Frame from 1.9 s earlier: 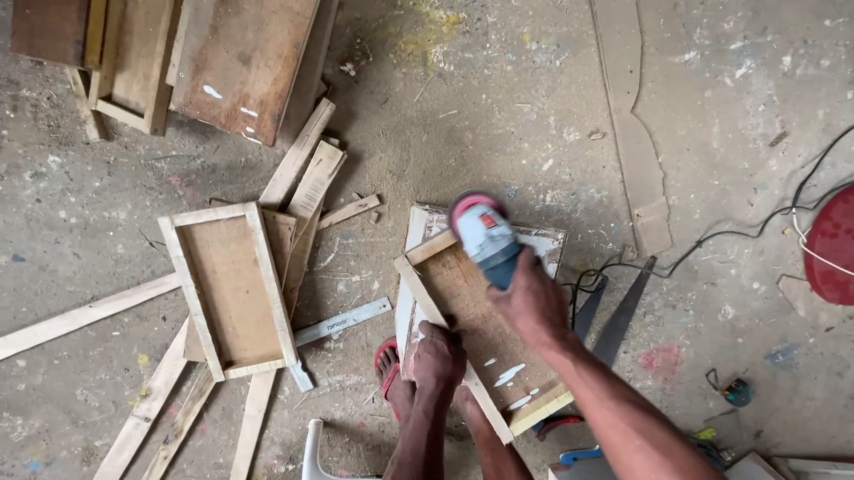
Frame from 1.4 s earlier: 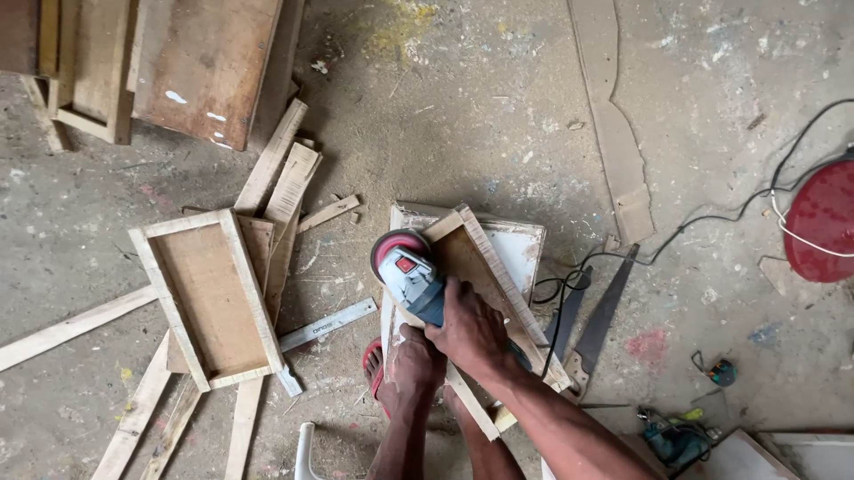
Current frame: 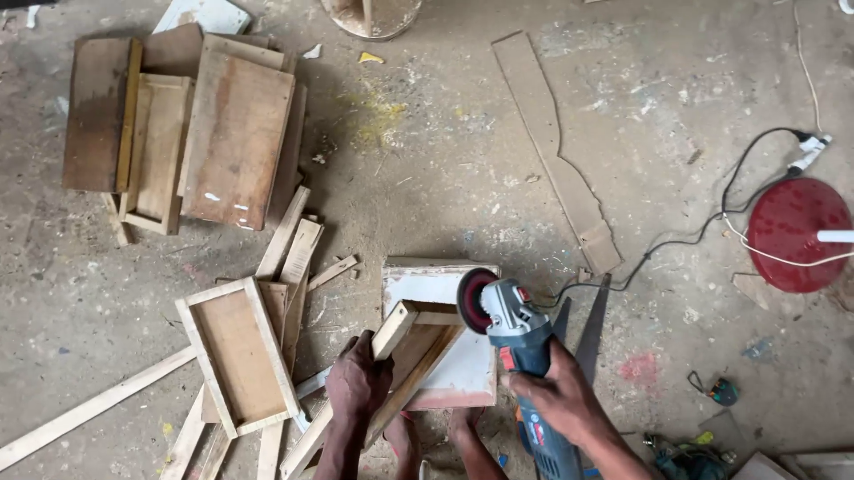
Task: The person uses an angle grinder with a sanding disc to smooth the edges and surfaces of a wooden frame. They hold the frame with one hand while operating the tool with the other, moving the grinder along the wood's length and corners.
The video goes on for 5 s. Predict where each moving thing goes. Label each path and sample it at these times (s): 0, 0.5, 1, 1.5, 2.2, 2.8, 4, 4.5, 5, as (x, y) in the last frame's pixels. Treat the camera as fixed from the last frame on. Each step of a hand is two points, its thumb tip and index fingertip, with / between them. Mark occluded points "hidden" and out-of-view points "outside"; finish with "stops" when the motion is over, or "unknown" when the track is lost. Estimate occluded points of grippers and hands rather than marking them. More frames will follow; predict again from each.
blue and silver angle grinder: (523, 344) (546, 404) (577, 412) (497, 442) (536, 403) (579, 381) (613, 354) (625, 350) (533, 437)
wooden frame with dark plywood backing: (387, 387) (383, 382) (422, 372) (479, 342) (419, 362) (447, 347) (447, 337) (459, 350) (493, 324)
left hand: (382, 364)/(371, 355) (397, 386)/(378, 365) (430, 381)/(434, 355) (427, 378)/(420, 375) (409, 375)/(411, 362) (430, 387)/(431, 343) (415, 383)/(411, 344) (429, 378)/(433, 354) (443, 376)/(436, 364)
right hand: (507, 376)/(519, 348) (530, 451)/(541, 388) outside/(598, 397) outside/(532, 432) (533, 470)/(565, 407) (565, 450)/(605, 396) (599, 404)/(625, 350) (610, 407)/(641, 364) outside/(563, 427)

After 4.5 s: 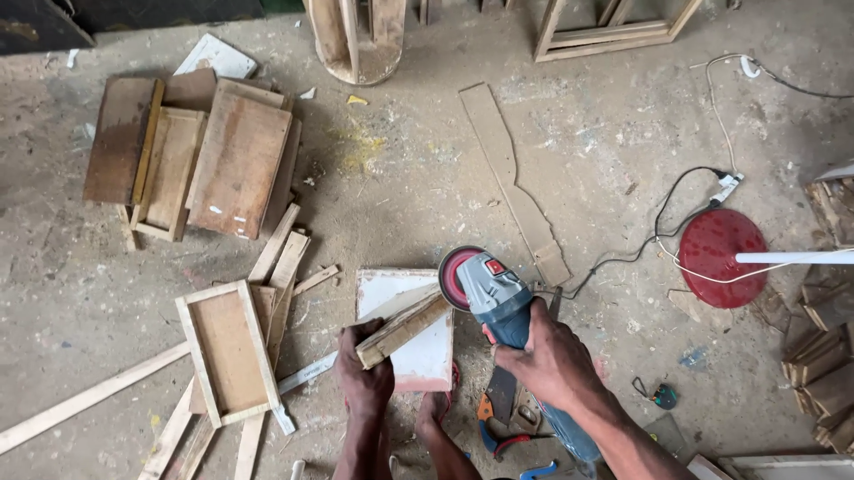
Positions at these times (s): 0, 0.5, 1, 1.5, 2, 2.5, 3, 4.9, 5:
blue and silver angle grinder: (508, 316) (439, 372) (533, 302) (529, 302) (531, 369) (545, 373) (429, 386) (521, 341) (524, 362)
wooden frame with dark plywood backing: (400, 324) (430, 308) (404, 327) (378, 342) (369, 313) (364, 347) (370, 356) hidden hidden
left hand: (377, 345)/(381, 326) (390, 347)/(385, 338) (373, 358)/(371, 333) (350, 358)/(348, 338) (360, 344)/(328, 324) (306, 407)/(294, 378) (312, 422)/(316, 383) unknown
right hand: (496, 354)/(520, 327) (442, 411)/(462, 367) (515, 332)/(543, 316) (516, 327)/(540, 301) (519, 401)/(528, 381) (528, 397)/(541, 376) (417, 428)/(422, 389) (504, 362)/(520, 351) (511, 381)/(524, 370)

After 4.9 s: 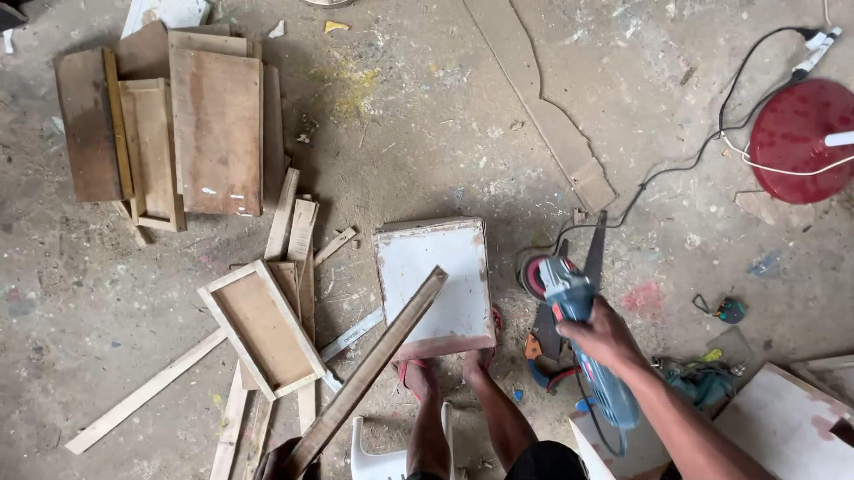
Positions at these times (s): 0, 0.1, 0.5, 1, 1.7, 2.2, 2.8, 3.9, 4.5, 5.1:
blue and silver angle grinder: (574, 300) (578, 321) (561, 353) (599, 363) (491, 385) (535, 316) (527, 325) (513, 340) (491, 359) (589, 260)
wooden frame with dark plywood backing: hidden hidden (392, 340) (400, 326) (419, 298) (409, 318) (413, 314) (421, 304) (418, 300) (352, 342)
right hand: (556, 329)/(573, 310) (565, 346)/(579, 329) (547, 374)/(557, 353) (580, 389)/(587, 362) (486, 439)/(517, 377) (523, 364)/(557, 315) (509, 381)/(540, 329) (505, 391)/(530, 321) (502, 414)/(520, 354) (573, 310)/(599, 269)

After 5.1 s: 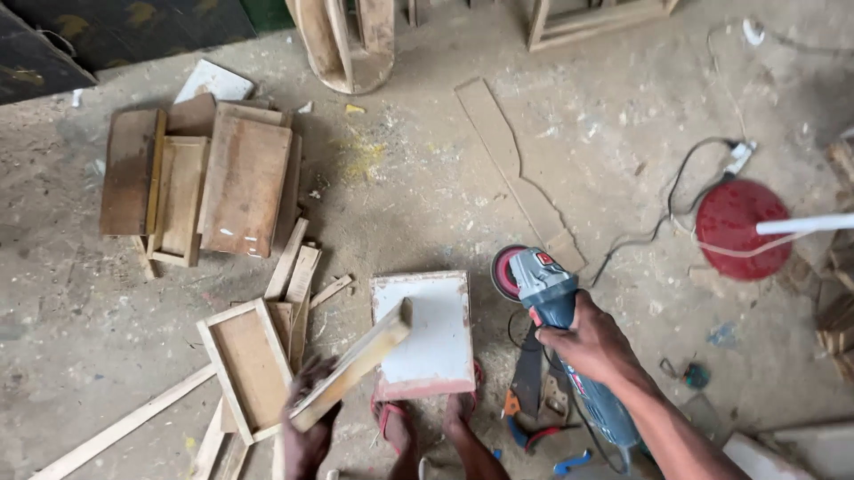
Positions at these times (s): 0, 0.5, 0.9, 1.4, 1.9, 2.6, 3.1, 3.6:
blue and silver angle grinder: (551, 300) (520, 381) (537, 389) (444, 414) (434, 401) (428, 403) (498, 307) (564, 358)
wooden frame with dark plywood backing: (352, 364) (363, 364) (372, 364) (394, 356) (400, 351) (404, 347) (393, 381) (412, 365)
right hand: (538, 339)/(560, 309) (513, 411)/(520, 389) (522, 418)/(531, 384) (436, 459)/(441, 419) (424, 439)/(436, 405) (426, 446)/(418, 420) (488, 329)/(499, 300) (550, 380)/(558, 365)

